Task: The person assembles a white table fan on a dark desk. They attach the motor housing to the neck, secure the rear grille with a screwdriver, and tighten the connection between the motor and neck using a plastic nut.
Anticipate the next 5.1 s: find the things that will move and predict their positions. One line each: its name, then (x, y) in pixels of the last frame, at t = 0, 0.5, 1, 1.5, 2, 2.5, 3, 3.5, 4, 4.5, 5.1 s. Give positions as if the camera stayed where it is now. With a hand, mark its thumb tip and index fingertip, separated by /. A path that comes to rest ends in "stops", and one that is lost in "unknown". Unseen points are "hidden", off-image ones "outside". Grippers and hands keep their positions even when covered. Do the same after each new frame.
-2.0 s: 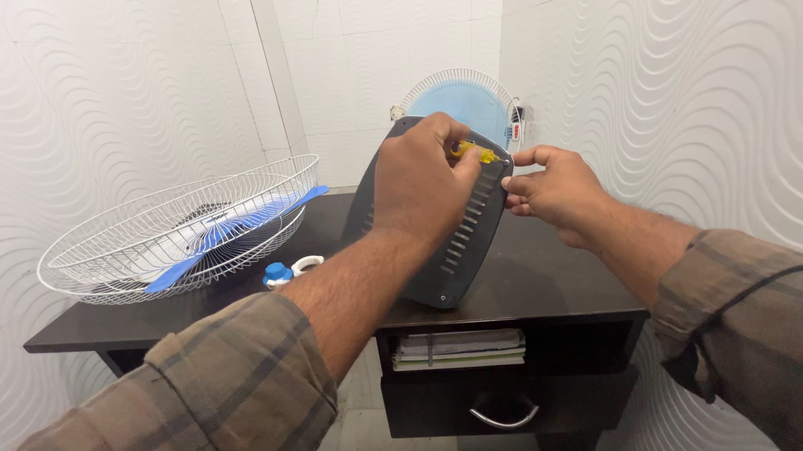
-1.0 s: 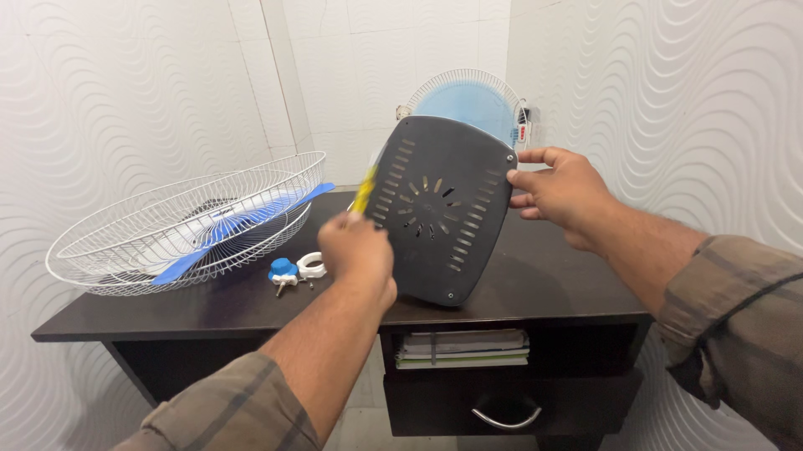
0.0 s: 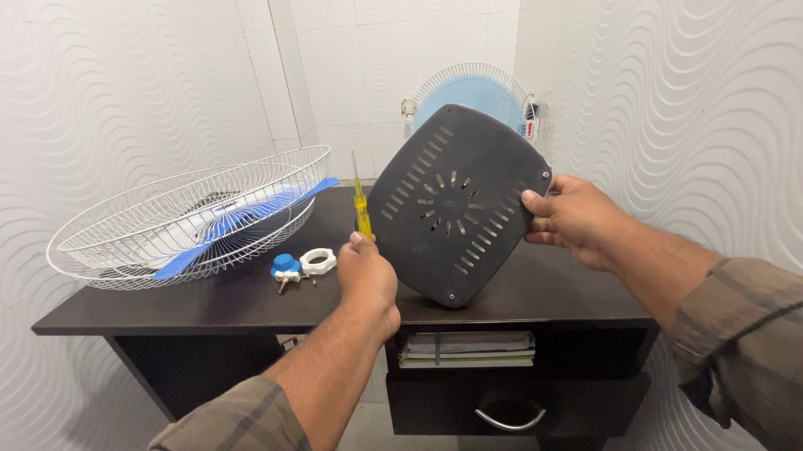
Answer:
white table fan body with black base plate: (454, 205) (465, 205) (464, 206) (473, 202) (468, 203) (461, 208) (464, 203) (468, 200) (469, 186) (474, 194) (491, 204)
yellow screwdriver: (360, 204) (371, 162) (369, 157) (401, 182) (416, 216) (411, 223) (399, 220) (418, 207) (422, 206) (396, 200) (379, 220)
left hand: (356, 238)/(374, 240) (357, 197)/(378, 203) (354, 191)/(378, 198) (376, 208)/(384, 225) (389, 238)/(405, 260) (383, 236)/(391, 257) (371, 233)/(381, 258) (452, 248)/(391, 232) (438, 272)/(389, 224) (408, 270)/(370, 220) (392, 279)/(357, 243)
right hand: (526, 193)/(520, 197) (520, 246)/(528, 252) (516, 250)/(524, 256) (518, 228)/(526, 213) (504, 230)/(504, 210) (489, 233)/(501, 214) (468, 236)/(495, 215) (465, 227)/(480, 219) (542, 206)/(535, 230) (586, 226)/(615, 232) (642, 226)/(647, 235)

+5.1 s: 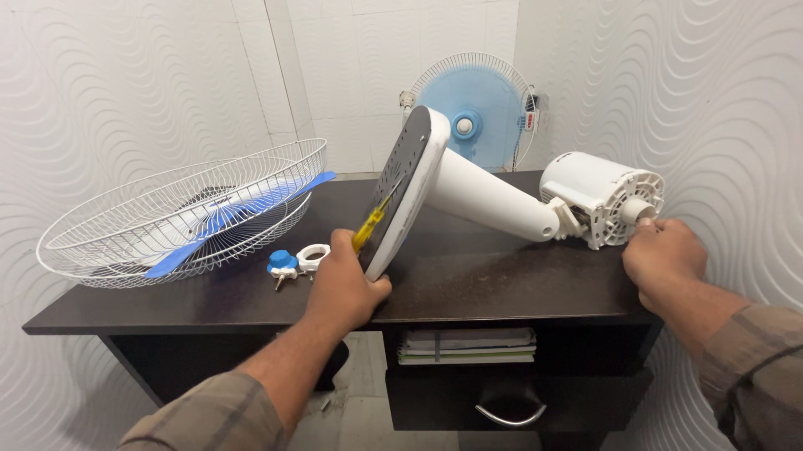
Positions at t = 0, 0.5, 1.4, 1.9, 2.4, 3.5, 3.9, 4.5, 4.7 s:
yellow screwdriver: (375, 218) (371, 205) (385, 170) (390, 187) (391, 228) (395, 139) (397, 189) (392, 170) (373, 176)
left hand: (389, 278)/(353, 241) (384, 252)/(347, 228) (422, 207)/(370, 196) (404, 228)/(367, 206) (384, 242)/(364, 228) (423, 176)/(385, 177) (415, 219)/(377, 206) (419, 224)/(368, 199) (402, 229)/(355, 205)
right hand: (643, 222)/(648, 231) (656, 215)/(651, 238) (650, 214)/(664, 231) (637, 220)/(642, 241) (620, 223)/(626, 246) (597, 217)/(656, 172) (588, 201)/(660, 178) (599, 215)/(672, 188) (606, 215)/(670, 188)

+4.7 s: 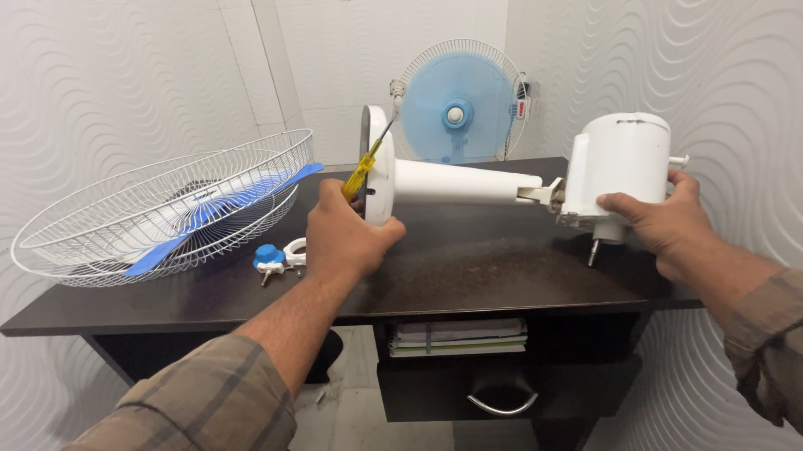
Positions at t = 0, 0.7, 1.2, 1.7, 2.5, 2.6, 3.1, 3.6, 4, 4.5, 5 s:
white table fan body with black base plate: (483, 185) (473, 191) (473, 189) (477, 187) (479, 179) (480, 179) (473, 183) (466, 194) (465, 192) (456, 202) (456, 202)
yellow screwdriver: (365, 165) (329, 180) (329, 179) (343, 166) (336, 175) (340, 174) (347, 153) (355, 156) (347, 172) (298, 239) (307, 303)
left hand: (395, 219)/(348, 196) (371, 232)/(326, 208) (369, 234)/(324, 210) (372, 210)/(321, 188) (365, 214)/(322, 197) (365, 211)/(321, 193) (374, 191)/(327, 169) (367, 192)/(330, 169) (369, 201)/(325, 178) (329, 253)/(293, 243) (323, 292)/(297, 303)
right hand: (601, 201)/(665, 173) (593, 213)/(660, 183) (583, 218)/(650, 178) (598, 218)/(661, 179) (610, 202)/(653, 180) (611, 199)/(656, 181) (598, 186)/(644, 187) (572, 197)/(638, 180) (569, 192)/(662, 183) (507, 225)/(527, 186) (432, 281)/(439, 267)

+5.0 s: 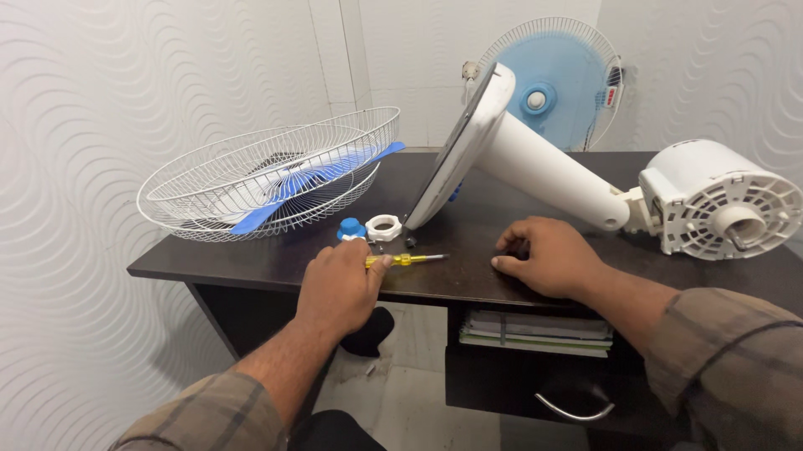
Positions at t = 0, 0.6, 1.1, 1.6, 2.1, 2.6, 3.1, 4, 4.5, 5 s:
white table fan body with black base plate: (558, 178) (558, 178) (558, 178) (558, 178) (558, 178) (558, 178) (548, 170) (573, 150) (576, 150) (579, 146)
yellow screwdriver: (401, 259) (383, 256) (386, 249) stops
bolt with white plastic knob: (353, 238) (350, 242) (349, 244) (350, 227) (496, 242) (603, 222) (613, 218) (640, 201) (645, 196) (641, 191)
left hand: (388, 260)/(362, 267) (384, 266)/(359, 257) (352, 254)/(341, 258) (351, 239)/(345, 241) (476, 256)/(468, 252) (443, 213)/(397, 173) (433, 184)/(412, 170) (449, 191)/(424, 183) (454, 193)/(428, 183) (457, 198)/(432, 184)
right hand: (496, 264)/(503, 251) (486, 264)/(498, 257) (488, 266)/(504, 259) (485, 260)/(500, 260) (496, 257)/(486, 253) (580, 232)/(585, 244) (594, 226)/(593, 237) (625, 202)/(616, 208) (631, 193)/(620, 205) (638, 187)/(625, 196)

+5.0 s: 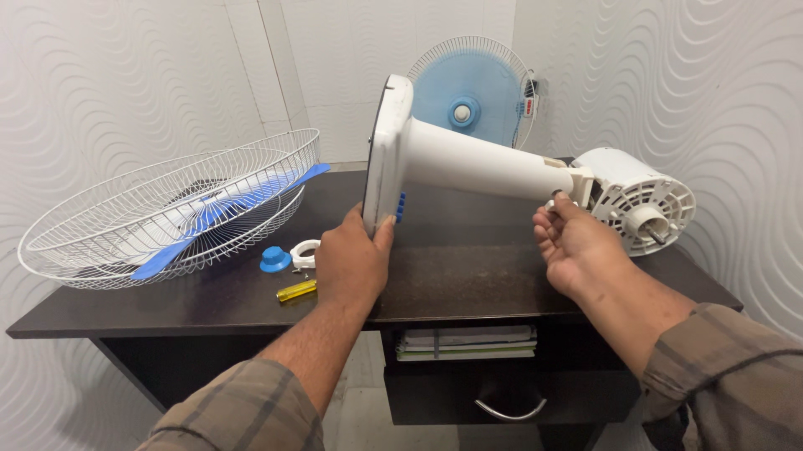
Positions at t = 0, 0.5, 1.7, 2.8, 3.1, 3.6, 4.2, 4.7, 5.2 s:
white table fan body with black base plate: (492, 167) (491, 167) (488, 165) (479, 171) (479, 191) (470, 179) (478, 181) stops
bolt with white plastic knob: (555, 203) (564, 198) (626, 203) (640, 197) (614, 197) (508, 206) (491, 198) stops
left hand: (391, 220)/(367, 208) (391, 221)/(368, 206) (387, 207)/(357, 216) (398, 236)/(356, 214) (403, 249)/(357, 207) (417, 256)/(367, 207) (444, 264)/(393, 211) (449, 264)/(394, 213) (450, 268)/(396, 215)
right hand: (559, 195)/(549, 204) (554, 194)/(551, 207) (618, 203)/(615, 209) (606, 197)/(620, 185) (579, 200)/(614, 198) (463, 208)/(488, 207) (440, 217)/(450, 193) (447, 218)/(455, 195) (448, 216)/(456, 199)

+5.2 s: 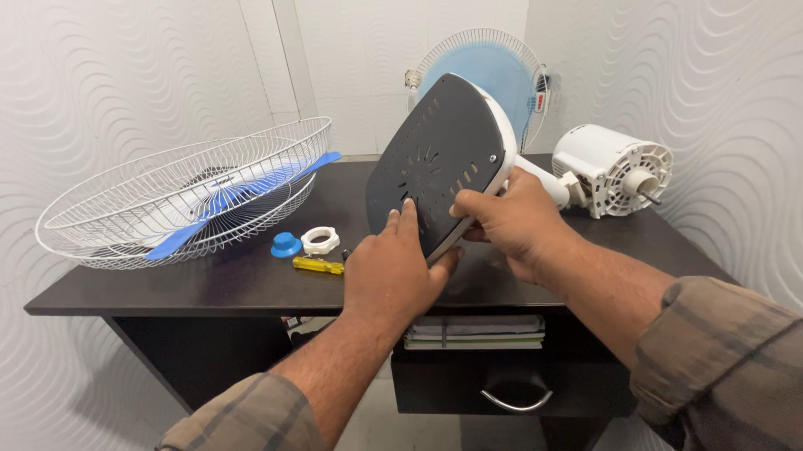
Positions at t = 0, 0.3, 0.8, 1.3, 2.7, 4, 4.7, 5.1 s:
bolt with white plastic knob: (506, 185) (506, 182) (508, 185) (507, 187) (569, 171) (652, 192) stops
left hand: (455, 255)/(401, 200) (456, 258)/(402, 203) (455, 260)/(401, 190) (450, 263)/(403, 191) (436, 257)/(400, 189) (432, 260)/(402, 190) stops
right hand: (455, 202)/(464, 185) (458, 203)/(466, 183) (460, 203)/(466, 182) (459, 205)/(463, 191) (535, 136)/(536, 184) (605, 196)/(652, 194) stops

